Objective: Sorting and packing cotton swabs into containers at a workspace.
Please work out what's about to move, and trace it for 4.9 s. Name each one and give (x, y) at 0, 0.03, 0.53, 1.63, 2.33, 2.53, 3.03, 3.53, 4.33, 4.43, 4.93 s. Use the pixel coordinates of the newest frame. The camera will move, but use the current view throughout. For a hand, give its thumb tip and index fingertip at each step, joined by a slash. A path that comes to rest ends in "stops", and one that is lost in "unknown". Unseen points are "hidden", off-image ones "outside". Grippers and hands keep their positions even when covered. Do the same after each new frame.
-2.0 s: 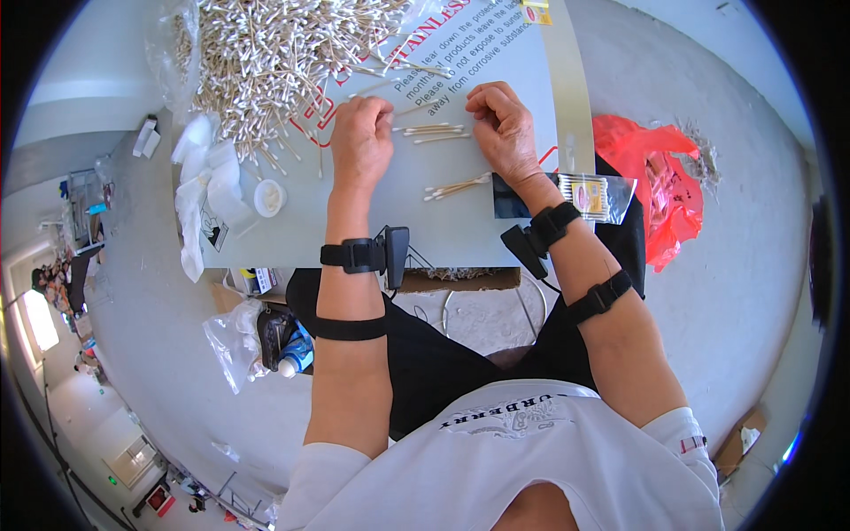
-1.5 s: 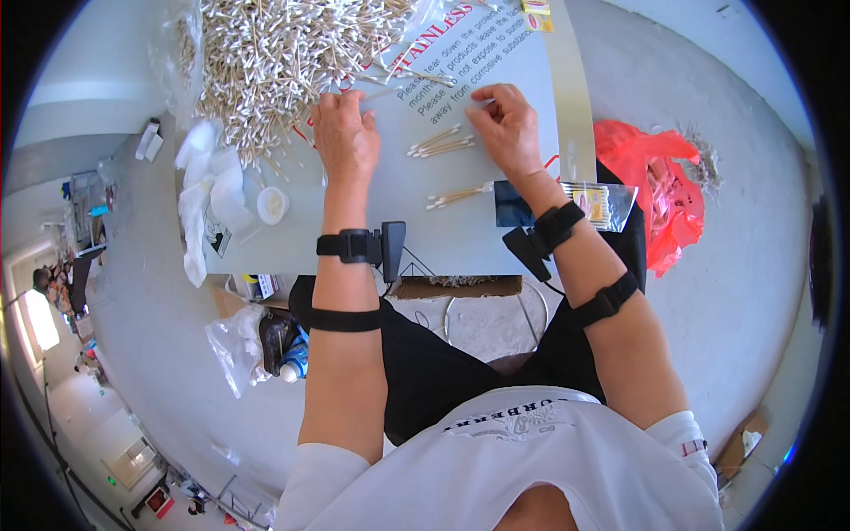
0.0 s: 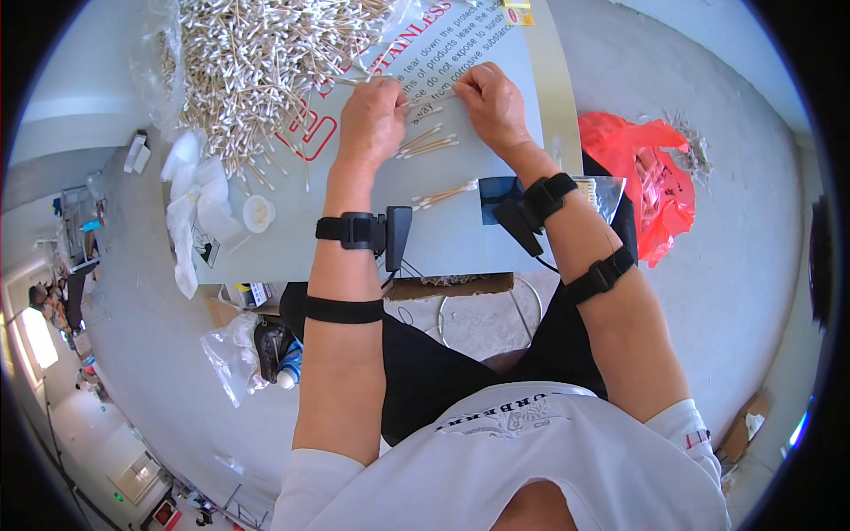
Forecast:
bundle of cotton swabs: (426, 141) (426, 141) (426, 141) (426, 141) (440, 152) (446, 161) (452, 158) (459, 155) (477, 185) (481, 187) (474, 187)
left hand: (402, 106)/(398, 100) (401, 106)/(397, 101) (405, 100)/(397, 80) (366, 75)/(364, 71) (413, 152)/(417, 148) (410, 150)/(399, 127) (439, 162)/(420, 125) (452, 174)/(446, 135) (487, 213)/(468, 158) (492, 216)/(469, 161) unknown
right hand: (457, 87)/(461, 87) (457, 87)/(461, 87) (454, 84)/(456, 84) (436, 116)/(434, 110) (456, 134)/(455, 129) (474, 138)/(468, 114) (491, 152)/(491, 120) (474, 162)/(476, 163) (513, 168)/(508, 148) (514, 168)/(508, 146) (483, 163)/(475, 149)

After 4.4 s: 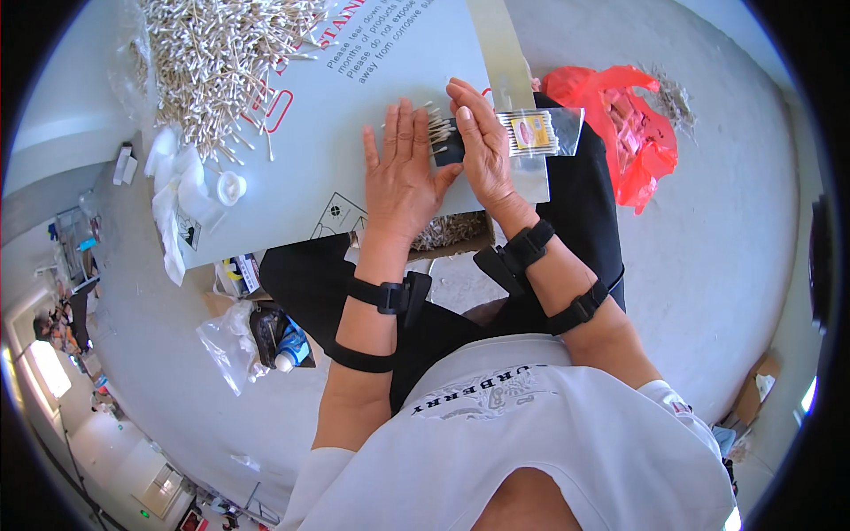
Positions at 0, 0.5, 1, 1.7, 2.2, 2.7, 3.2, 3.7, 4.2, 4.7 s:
bundle of cotton swabs: (430, 133) (425, 135) (425, 137) (423, 137) (413, 141) stops
right hand: (461, 111)/(454, 92) (434, 113)/(424, 101) (438, 113)/(434, 113) (446, 141)/(448, 132) (446, 149)/(448, 140) (448, 143)/(448, 138) (446, 130)/(442, 130) (451, 145)/(441, 133) (451, 153)/(451, 147) (438, 146)/(434, 137)

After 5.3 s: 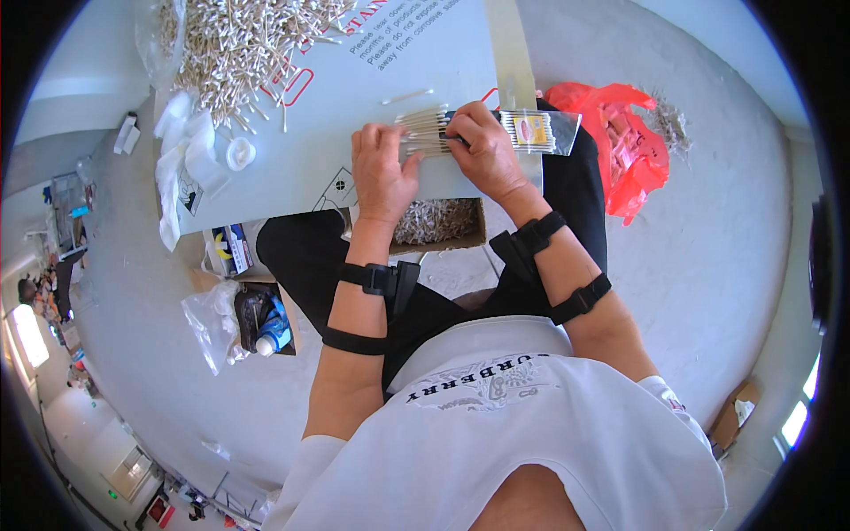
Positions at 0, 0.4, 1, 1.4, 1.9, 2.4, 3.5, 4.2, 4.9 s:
bundle of cotton swabs: (422, 131) (432, 127) (457, 128) (454, 129) (460, 130) (468, 129) stops
left hand: (410, 150)/(406, 128) (412, 104)/(415, 92) (435, 109)/(429, 90) (445, 141)/(427, 98) (463, 161)/(441, 112) (441, 109)/(412, 80) unknown
right hand: (454, 137)/(452, 130) (460, 91)/(455, 73) (475, 105)/(470, 87) (482, 138)/(475, 99) (480, 139)/(476, 103) (488, 111)/(484, 88) (493, 152)/(492, 143) (489, 145)/(495, 146) (485, 148)/(482, 109)

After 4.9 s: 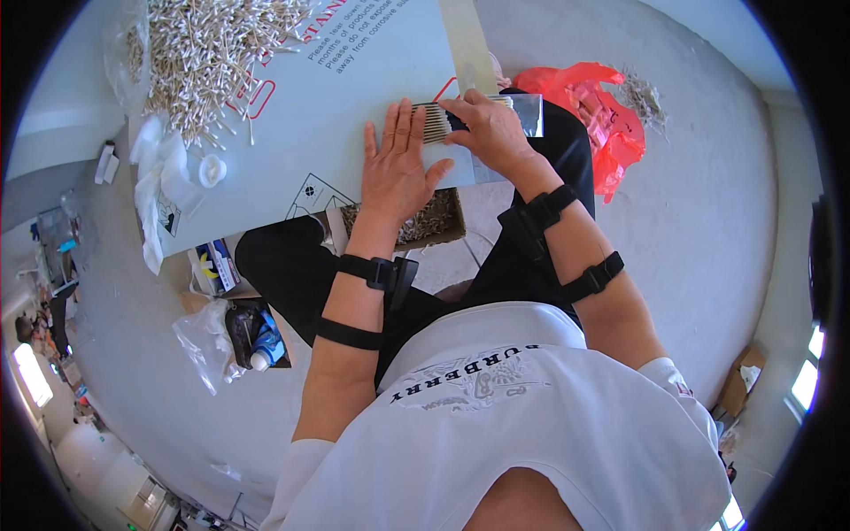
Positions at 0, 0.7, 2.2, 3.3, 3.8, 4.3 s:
bundle of cotton swabs: (428, 122) (462, 118) (487, 113) stops
left hand: (448, 160)/(418, 109) (468, 152)/(443, 100) (356, 120)/(339, 103) (299, 136)/(298, 129) (340, 165)/(334, 159) (250, 93)/(242, 76)

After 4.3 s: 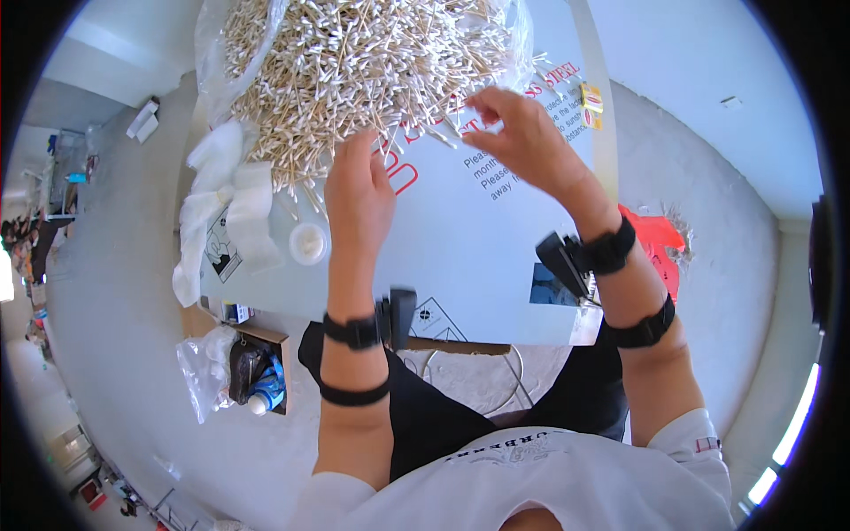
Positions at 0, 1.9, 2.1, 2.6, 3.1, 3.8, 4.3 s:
loose handful of cotton swabs: (445, 93) (457, 159) (457, 159) (459, 150) (462, 159) stops
left hand: (377, 163)/(374, 137) (368, 194)/(375, 172) (383, 200)/(390, 177) (395, 193)/(410, 162) (368, 191)/(381, 168) (404, 213)/(399, 195) (380, 186)/(379, 183)
right hand: (467, 136)/(475, 108) (504, 210)/(515, 188) (482, 233)/(486, 218) (495, 139)/(493, 130) (492, 230)/(497, 215) (445, 210)/(446, 205) (453, 217)/(461, 215)

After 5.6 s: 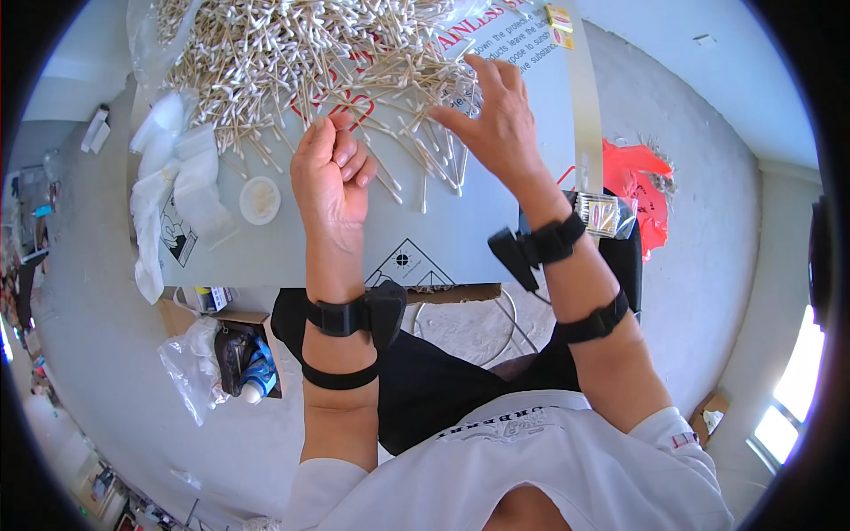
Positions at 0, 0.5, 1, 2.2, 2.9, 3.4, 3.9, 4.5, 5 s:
loose handful of cotton swabs: (425, 77) (443, 77) (458, 83) (493, 92) (480, 99) (470, 111) stops
single cotton swab: hidden (341, 124) (351, 146) (346, 156) (331, 154) stops
left hand: (317, 120)/(343, 118) (334, 112)/(360, 113) (338, 115)/(363, 121) (327, 118)/(349, 120) (307, 123)/(330, 121) (304, 124)/(328, 122) (309, 125)/(336, 121) (305, 122)/(331, 120) (302, 122)/(329, 119)
right hand: (454, 99)/(464, 72) (503, 90)/(510, 91) (500, 151)/(520, 129) (549, 100)/(553, 86) (515, 100)/(514, 87) (511, 80)/(502, 66) (382, 40)/(392, 16) (465, 72)/(464, 66) (513, 95)/(492, 67)

